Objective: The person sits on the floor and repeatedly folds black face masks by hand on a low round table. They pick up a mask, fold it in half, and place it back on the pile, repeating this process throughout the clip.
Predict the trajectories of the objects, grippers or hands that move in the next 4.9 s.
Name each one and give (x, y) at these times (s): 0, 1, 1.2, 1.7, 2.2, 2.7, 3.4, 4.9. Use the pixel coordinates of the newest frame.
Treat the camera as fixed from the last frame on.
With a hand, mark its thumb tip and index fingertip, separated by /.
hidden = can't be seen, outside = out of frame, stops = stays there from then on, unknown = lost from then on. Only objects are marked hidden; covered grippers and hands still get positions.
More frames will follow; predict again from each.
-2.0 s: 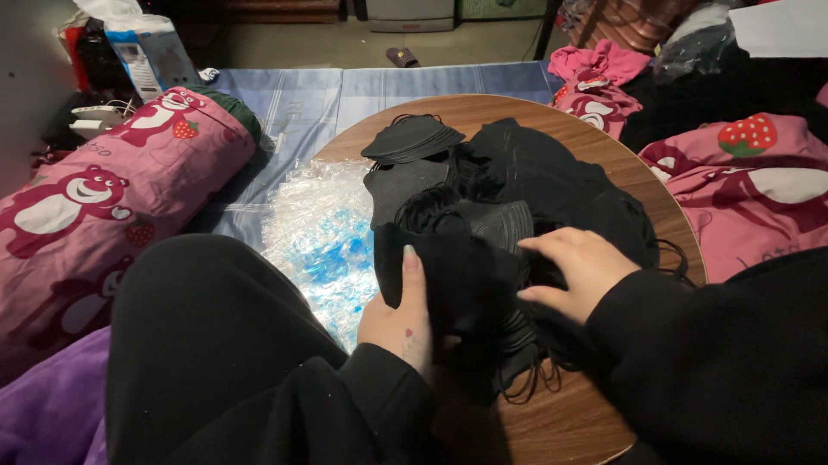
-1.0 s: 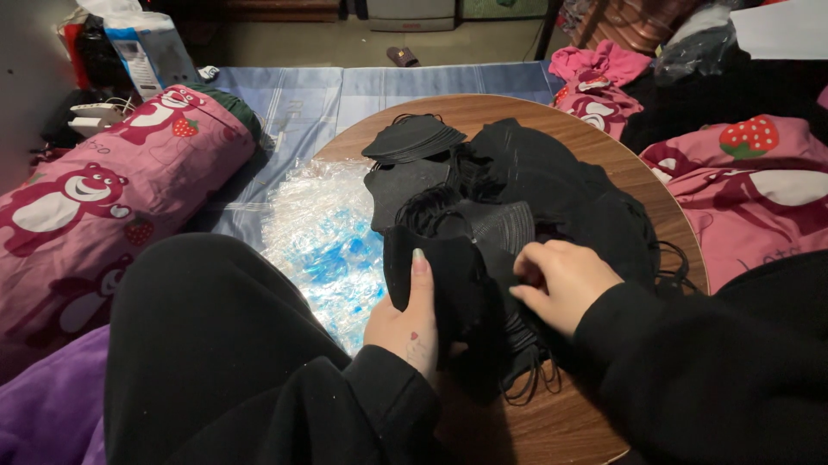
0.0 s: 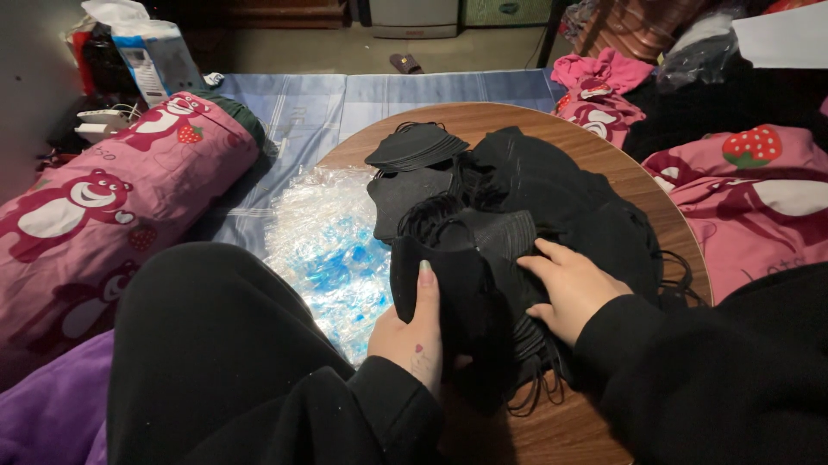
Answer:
stack of black face masks: (450, 300) (452, 303) (452, 303) (453, 303) (453, 303) (454, 305) (455, 306) (465, 309)
left hand: (424, 270)/(444, 320) (426, 274)/(444, 321) (426, 272)/(445, 318) (426, 272)/(448, 320) (428, 272)/(445, 317) (429, 272)/(450, 317) (429, 276)/(447, 320) (442, 286)/(450, 318)
right hand: (541, 316)/(525, 261) (538, 314)/(528, 274) (538, 311)/(529, 263) (535, 313)/(529, 265) (534, 316)/(527, 265) (533, 317)/(527, 266) (530, 319)/(526, 265) (530, 335)/(518, 270)

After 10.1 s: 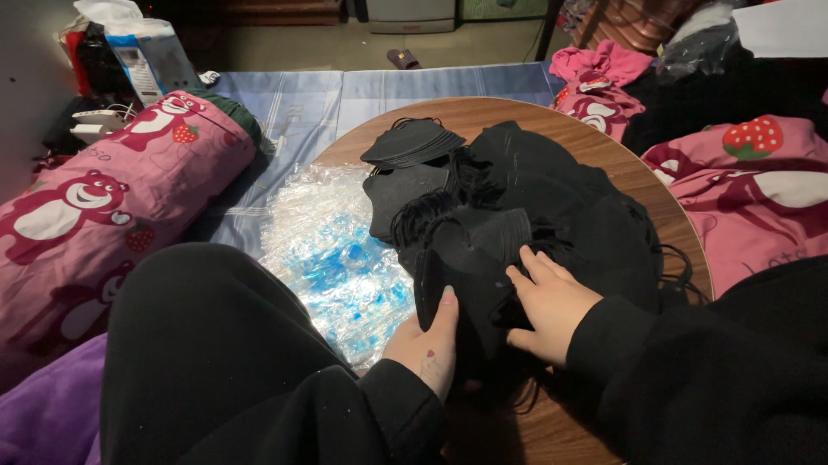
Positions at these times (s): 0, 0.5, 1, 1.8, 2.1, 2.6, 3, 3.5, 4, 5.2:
stack of black face masks: (470, 313) (470, 315) (469, 317) (485, 321) (484, 320) (482, 315) (481, 313) (483, 314) (474, 323) (376, 287)
left hand: (448, 294)/(454, 325) (446, 295)/(454, 327) (446, 295)/(450, 316) (482, 355)/(483, 346) (479, 355)/(477, 335) (477, 349)/(473, 327) (476, 350)/(471, 327) (475, 348)/(467, 325) (468, 316)/(467, 335) (344, 280)/(392, 312)
right hand: (517, 338)/(515, 269) (516, 339)/(515, 270) (525, 308)/(514, 266) (454, 325)/(463, 264) (455, 335)/(462, 241) (462, 335)/(470, 232) (460, 336)/(469, 236) (460, 337)/(468, 238) (489, 272)/(495, 227) (487, 340)/(460, 293)

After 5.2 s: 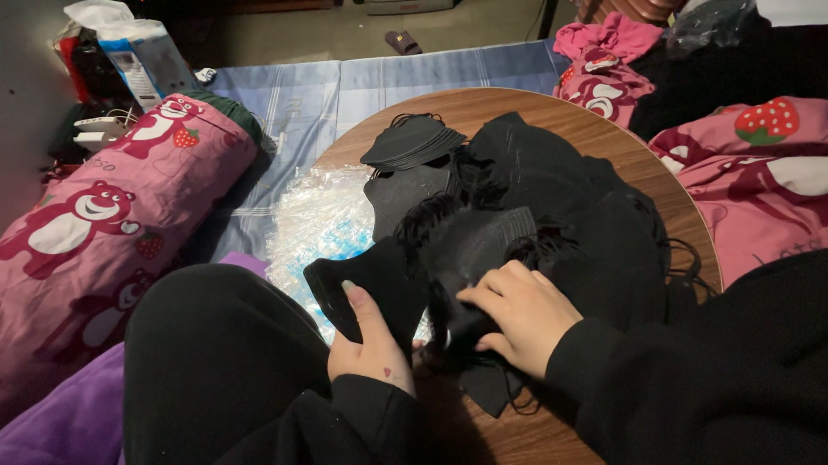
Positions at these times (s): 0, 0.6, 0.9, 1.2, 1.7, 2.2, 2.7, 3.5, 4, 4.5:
stack of black face masks: (375, 294) (449, 311) (458, 315) (459, 314) (468, 320) (459, 329) (476, 331) (479, 330) (469, 326) (445, 311)
black face mask: (463, 310) (500, 262) (485, 257) (485, 254) (514, 272) (506, 272) (491, 308) (490, 316) hidden hidden
left hand: (343, 290)/(393, 318) (437, 302)/(437, 313) (461, 312)/(459, 314) (478, 320)/(466, 331) (480, 326)/(475, 352) (426, 290)/(442, 314) (476, 311)/(485, 319) (472, 314)/(476, 336) (477, 327)/(473, 356) (418, 288)/(439, 348)
right hand: (491, 341)/(462, 294) (502, 240)/(499, 242) (484, 265)/(503, 226) (480, 276)/(499, 220) (501, 255)/(515, 198) (531, 234)/(531, 200) (488, 284)/(473, 257) (479, 290)/(468, 248) (471, 331)/(448, 262) (583, 296)/(615, 254)

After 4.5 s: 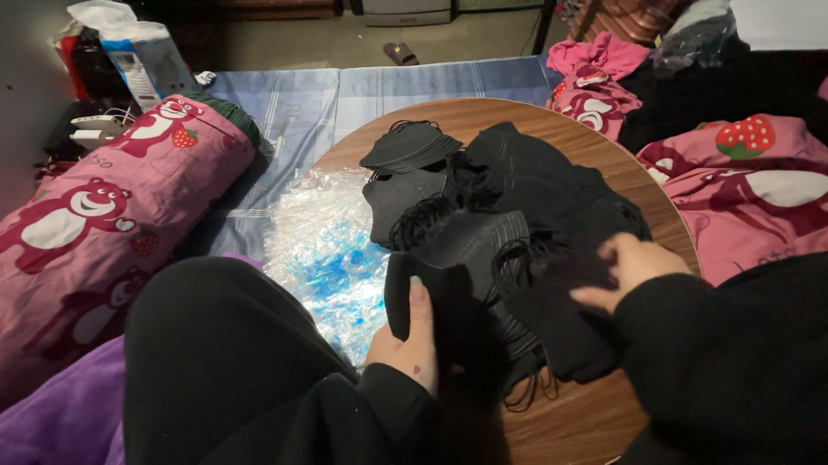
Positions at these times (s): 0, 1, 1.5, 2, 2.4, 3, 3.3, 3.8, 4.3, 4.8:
stack of black face masks: (442, 313) (409, 299) (471, 323) (460, 321) (474, 330) (478, 333) (483, 335) (474, 330) (468, 321) (449, 307)
black face mask: (580, 278) (573, 242) (511, 316) (519, 272) (495, 317) (488, 321) (493, 328) hidden hidden hidden
left hand: (417, 289)/(436, 349) (381, 276)/(422, 322) (469, 341)/(471, 317) (438, 288)/(449, 330) (469, 304)/(469, 301) (493, 326)/(498, 326) (482, 321)/(489, 329) (484, 356)/(481, 347) (446, 295)/(452, 340) (426, 284)/(440, 341)
right hand: (576, 302)/(607, 262) (588, 225)/(596, 211) (520, 309)/(513, 298) (543, 247)/(547, 227) (501, 285)/(477, 254) (498, 289)/(476, 259) (493, 294)/(475, 268) (462, 342)/(440, 309) (519, 321)/(498, 250) (576, 322)/(601, 264)

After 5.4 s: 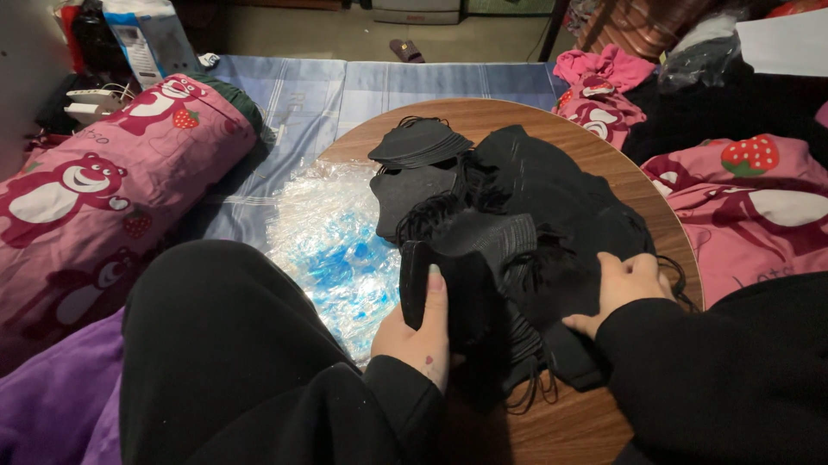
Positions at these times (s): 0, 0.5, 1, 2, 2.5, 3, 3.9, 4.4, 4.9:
left hand: (434, 278)/(446, 335) (435, 277)/(449, 331) (436, 276)/(451, 329) (438, 273)/(455, 325) (440, 275)/(456, 330) (442, 275)/(459, 327) (448, 281)/(461, 316) (452, 283)/(465, 315) (453, 286)/(463, 314)
right hand: (575, 321)/(606, 255) (573, 321)/(598, 255) (576, 320)/(597, 257) (577, 321)/(592, 255) (580, 322)/(579, 258) (581, 322)/(581, 257) (580, 316)/(574, 257) (568, 310)/(564, 256) (564, 308)/(562, 264)

